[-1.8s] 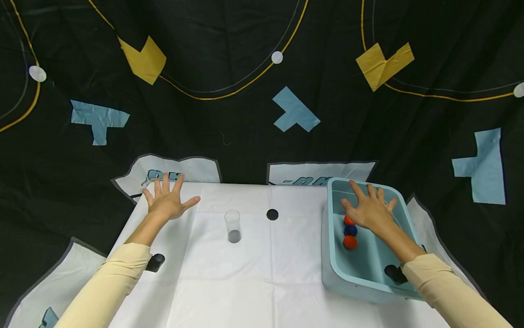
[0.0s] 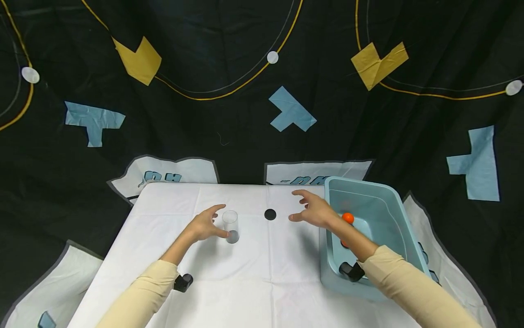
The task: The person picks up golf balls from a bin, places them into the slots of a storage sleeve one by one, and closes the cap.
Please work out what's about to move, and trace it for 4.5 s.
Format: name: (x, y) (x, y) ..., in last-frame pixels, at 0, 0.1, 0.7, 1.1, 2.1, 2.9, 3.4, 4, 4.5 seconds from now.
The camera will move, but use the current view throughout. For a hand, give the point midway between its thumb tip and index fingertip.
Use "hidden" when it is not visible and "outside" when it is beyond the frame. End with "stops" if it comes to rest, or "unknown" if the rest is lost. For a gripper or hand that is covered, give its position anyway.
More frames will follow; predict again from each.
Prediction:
left hand: (228, 220) (229, 223) (233, 227) (233, 224) (239, 218) (237, 216) stops
right hand: (292, 205) (292, 207) (291, 213) (292, 210) (338, 187) (360, 200) (359, 218) (355, 232) (352, 236)

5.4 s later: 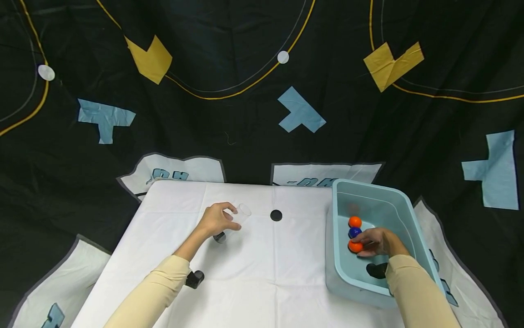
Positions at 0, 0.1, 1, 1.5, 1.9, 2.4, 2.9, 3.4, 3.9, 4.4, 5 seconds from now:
clear plastic storage sleeve: (232, 223) (231, 223) (233, 222) (236, 220) (241, 216) (252, 215) (260, 217) (263, 218) (264, 217) (263, 217) (256, 217)
orange golf ball: (355, 246) (356, 246) (358, 224) (349, 202) (330, 194) (303, 198) (288, 203) (282, 206) (281, 205) (269, 212) (245, 227)
left hand: (239, 221) (239, 221) (241, 220) (244, 218) (250, 215) (261, 215) (269, 217) (272, 216) (273, 215) (273, 215) (265, 216)
right hand: (357, 242) (357, 242) (359, 221) (348, 198) (328, 190) (302, 194) (287, 199) (281, 203) (279, 203) (282, 203) (320, 188)

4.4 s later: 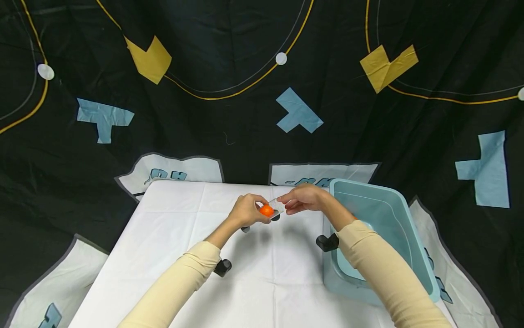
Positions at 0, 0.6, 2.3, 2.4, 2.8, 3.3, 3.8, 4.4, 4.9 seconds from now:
orange golf ball: (267, 211) (244, 227) stops
blue golf ball: (351, 232) (351, 232) (351, 232) (351, 232) (351, 232) (352, 232) (352, 231) (348, 204) (326, 192)
left hand: (271, 214) (263, 215) stops
right hand: (280, 202) (317, 188) (362, 224) unknown

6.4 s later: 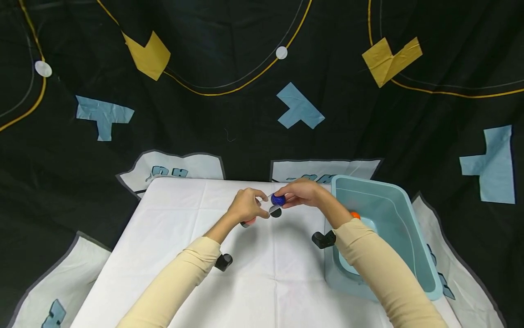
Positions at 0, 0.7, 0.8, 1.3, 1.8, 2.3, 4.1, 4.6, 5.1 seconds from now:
clear plastic storage sleeve: (260, 211) (260, 212) (260, 212) (257, 213) (256, 214) (255, 215) (249, 215) stops
orange golf ball: (250, 220) (249, 221) (249, 221) (247, 222) (246, 223) (244, 223) (238, 224) stops
blue golf ball: (278, 199) (278, 201) (275, 201) (258, 211) (257, 211) (256, 212) (249, 213) stops
left hand: (269, 209) (269, 210) (269, 210) (267, 211) (265, 212) (264, 212) (258, 213) stops
right hand: (276, 195) (276, 198) (276, 198) (283, 192) (314, 179) (343, 186) (361, 218) (358, 215) (355, 217)

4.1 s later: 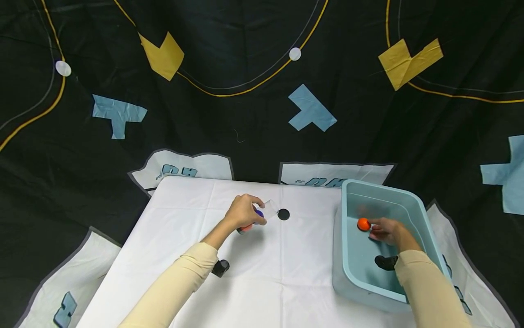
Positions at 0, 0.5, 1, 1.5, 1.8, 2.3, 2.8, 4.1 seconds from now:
orange golf ball: (363, 224) (364, 224) (364, 224) (364, 224) (363, 218) (366, 202) (354, 183) (290, 204)
right hand: (372, 224) (369, 221) (366, 223) (367, 222) (364, 216) (367, 197) (355, 178) (288, 200)

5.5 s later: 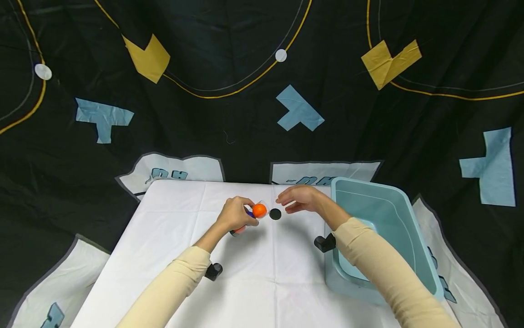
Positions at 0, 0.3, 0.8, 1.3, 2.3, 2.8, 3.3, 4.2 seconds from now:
clear plastic storage sleeve: (249, 220) (243, 220) (237, 221) (238, 222) (237, 221) (240, 221) (246, 220) (255, 226)
orange golf ball: (239, 228) (233, 229) (227, 231) (228, 231) (227, 230) (232, 230) (237, 230) (246, 234)
blue golf ball: (250, 216) (244, 217) (238, 218) (238, 219) (238, 217) (241, 219) (247, 217) (255, 222)
orange golf ball: (259, 210) (253, 212) (247, 212) (247, 213) (246, 212) (249, 213) (255, 212) (264, 218)
black round cap: (275, 214) (275, 214) (275, 214) (275, 213) (275, 213) (274, 200) (272, 204) (278, 211)
left hand: (258, 217) (252, 218) (246, 219) (246, 219) (245, 218) (249, 218) (254, 217) (264, 224)
right hand: (278, 199) (278, 196) (275, 200) (277, 209) (276, 214) (275, 201) (273, 206) (276, 214)

